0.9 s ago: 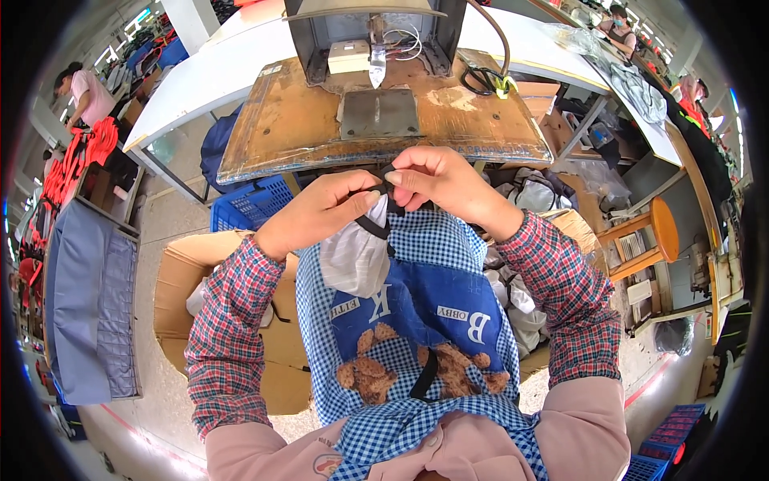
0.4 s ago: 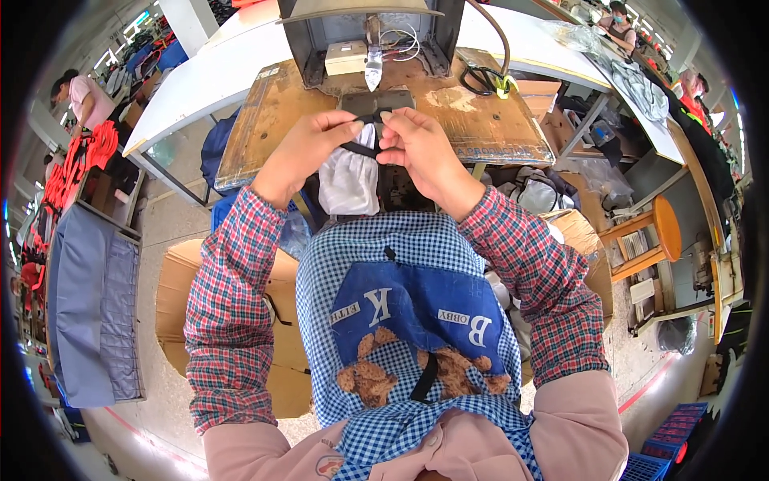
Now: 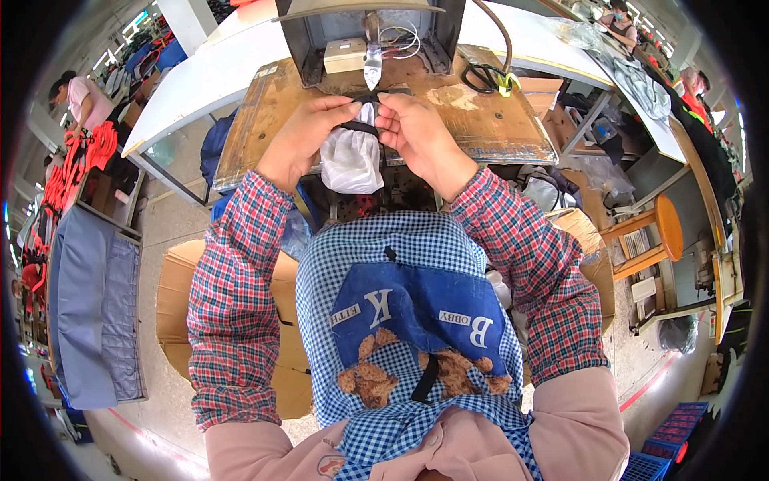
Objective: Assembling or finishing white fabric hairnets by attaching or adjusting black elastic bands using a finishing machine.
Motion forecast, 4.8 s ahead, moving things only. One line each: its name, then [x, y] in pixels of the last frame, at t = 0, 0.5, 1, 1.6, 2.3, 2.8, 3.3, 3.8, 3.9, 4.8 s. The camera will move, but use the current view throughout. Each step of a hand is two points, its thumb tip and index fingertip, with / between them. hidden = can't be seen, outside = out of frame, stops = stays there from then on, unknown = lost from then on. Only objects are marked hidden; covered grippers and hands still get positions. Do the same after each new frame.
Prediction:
white hairnet with black elastic band: [353, 152] [356, 147] [360, 146] [362, 146] [331, 183] [344, 181] [346, 145] [349, 142] [347, 144] [398, 230]
left hand: [357, 106]/[361, 108] [358, 100]/[364, 102] [358, 100]/[363, 102] [357, 99]/[364, 101] [329, 134]/[341, 138] [348, 131]/[355, 133] [353, 99]/[358, 105] [356, 95]/[360, 100] [354, 97]/[358, 103] [374, 198]/[373, 187]
right hand: [385, 96]/[380, 104] [386, 90]/[382, 98] [388, 88]/[382, 95] [388, 86]/[382, 93] [403, 164]/[403, 167] [387, 161]/[381, 151] [406, 173]/[401, 162] [408, 175]/[398, 165] [408, 175]/[398, 165] [433, 190]/[419, 189]

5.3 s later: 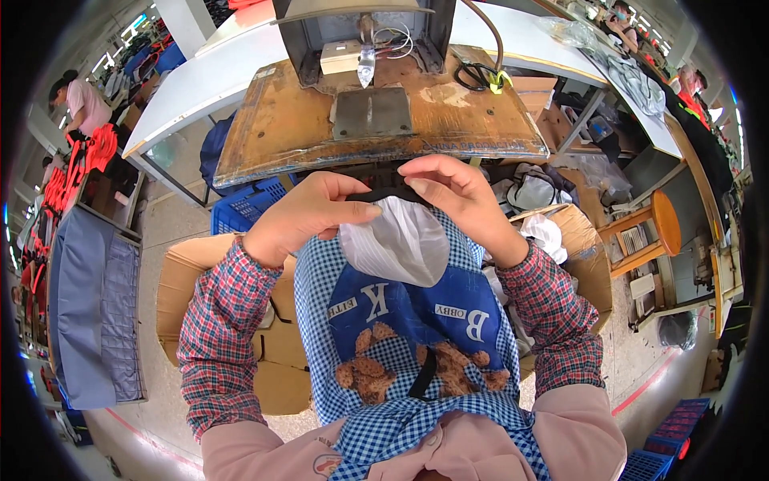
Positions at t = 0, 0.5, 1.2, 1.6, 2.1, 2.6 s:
white hairnet with black elastic band: [395, 236] [405, 255] [396, 245] [368, 233] [331, 166] [328, 138]
left hand: [377, 210]/[376, 207] [394, 231]/[391, 232] [392, 224]/[388, 225] [373, 199]/[375, 202] [356, 136]/[339, 134] [356, 104]/[349, 106]
right hand: [414, 187]/[405, 172] [412, 218]/[409, 198] [408, 190]/[418, 190] [393, 169]/[400, 171] [381, 113]/[375, 132] [381, 87]/[372, 105]

